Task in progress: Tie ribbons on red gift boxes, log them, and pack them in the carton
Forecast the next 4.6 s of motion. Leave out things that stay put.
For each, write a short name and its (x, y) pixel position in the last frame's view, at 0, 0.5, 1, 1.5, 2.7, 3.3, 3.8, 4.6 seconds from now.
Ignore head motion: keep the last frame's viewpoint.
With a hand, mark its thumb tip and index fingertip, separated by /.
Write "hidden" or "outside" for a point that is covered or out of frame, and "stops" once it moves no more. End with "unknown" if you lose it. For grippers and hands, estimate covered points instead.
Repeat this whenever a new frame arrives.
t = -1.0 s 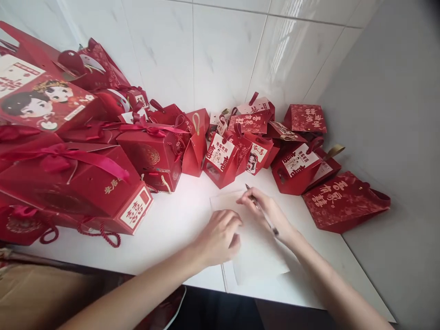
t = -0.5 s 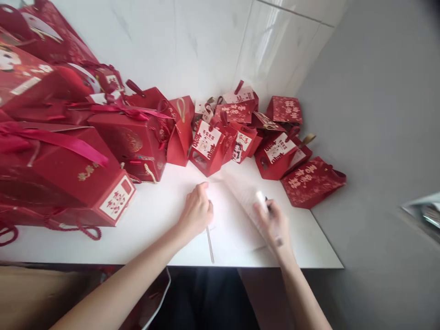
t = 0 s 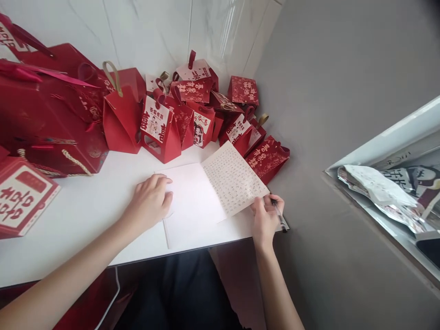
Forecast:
clear pen with black grip: (279, 215) (260, 234) (188, 167) (188, 167) (209, 171) (196, 172) stops
white lined notebook: (199, 202) (198, 202) (186, 208) stops
red gift box with ribbon bow: outside outside outside outside outside outside outside (104, 221)
left hand: (169, 191)/(172, 183) (176, 197)/(166, 175) (178, 219)/(177, 206) (172, 214)/(174, 205) (171, 218)/(172, 209) unknown
right hand: (257, 197)/(270, 199) (231, 215)/(239, 215) (165, 161)/(172, 171) (163, 169)/(172, 178) (195, 160)/(196, 159) outside unknown

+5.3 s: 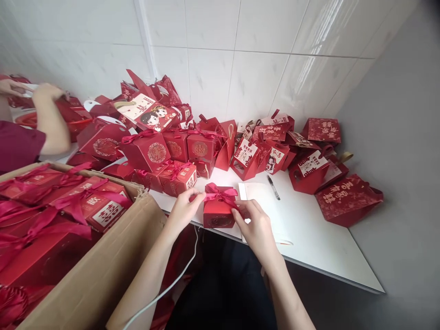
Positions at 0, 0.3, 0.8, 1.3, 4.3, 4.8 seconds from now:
clear pen with black grip: (274, 188) (274, 188) (274, 188) (274, 188) (298, 180) (298, 178)
left hand: (205, 193)/(200, 203) (209, 211)/(206, 219) (216, 217)/(215, 223) (210, 193)/(209, 184) unknown
right hand: (236, 208)/(234, 204) (235, 217)/(228, 216) (240, 230)/(243, 220) (227, 222)/(243, 184) (291, 176)/(298, 179) (286, 173)/(286, 177)

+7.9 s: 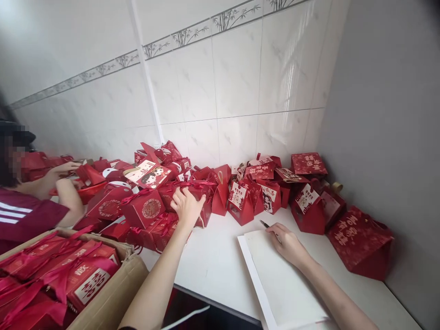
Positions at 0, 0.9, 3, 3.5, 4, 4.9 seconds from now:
red gift box with ribbon bow: (196, 202) (268, 218) hidden hidden hidden hidden
left hand: (203, 194)/(187, 188) (250, 205)/(260, 211) unknown
right hand: (272, 231)/(266, 233) (286, 208)/(267, 214) unknown

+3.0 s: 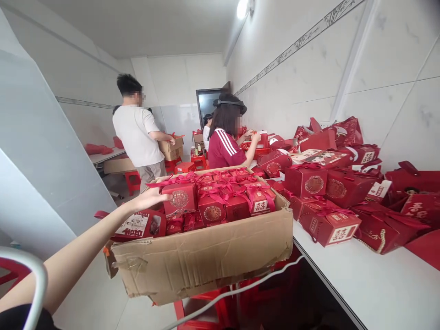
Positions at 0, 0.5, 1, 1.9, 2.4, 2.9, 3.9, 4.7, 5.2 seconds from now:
red gift box with ribbon bow: (179, 199) (185, 207) hidden hidden hidden hidden hidden hidden hidden
left hand: (175, 196)/(178, 191) (189, 216)/(188, 201) unknown

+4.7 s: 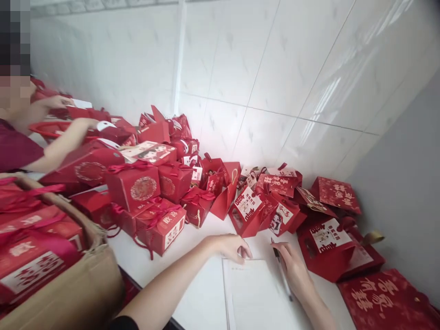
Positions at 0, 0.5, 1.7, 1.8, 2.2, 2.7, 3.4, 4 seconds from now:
clear pen with black grip: (281, 270) (284, 281) stops
red gift box with ribbon bow: (135, 186) (135, 186) (201, 277) (206, 272) (209, 276) (209, 280) (210, 279) (218, 280)
left hand: (243, 265)/(255, 264) (161, 188)/(140, 170) (186, 322)/(193, 265) (181, 282)/(186, 262) (177, 305)/(174, 278) (206, 284)/(203, 274) (214, 280)/(225, 264) (205, 277)/(210, 257)
right hand: (281, 253)/(271, 246) (276, 258)/(269, 254) (272, 268)/(266, 264) (270, 268)/(264, 265) (262, 272)/(257, 269) (229, 309)/(225, 295) outside outside

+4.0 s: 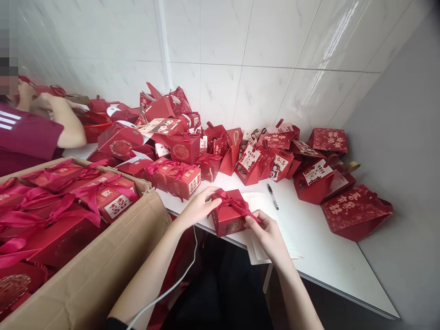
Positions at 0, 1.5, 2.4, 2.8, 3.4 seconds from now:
red gift box with ribbon bow: (230, 212) (231, 212) (228, 216) (229, 212) (247, 217)
left hand: (220, 199)/(222, 190) (220, 193)/(220, 190) (215, 198)/(214, 204) (215, 201)/(212, 200) (243, 242)/(233, 184)
right hand: (245, 215)/(249, 226) (252, 197)/(253, 211) (246, 201)/(246, 211) (230, 229)/(247, 193) (253, 243)/(311, 206)

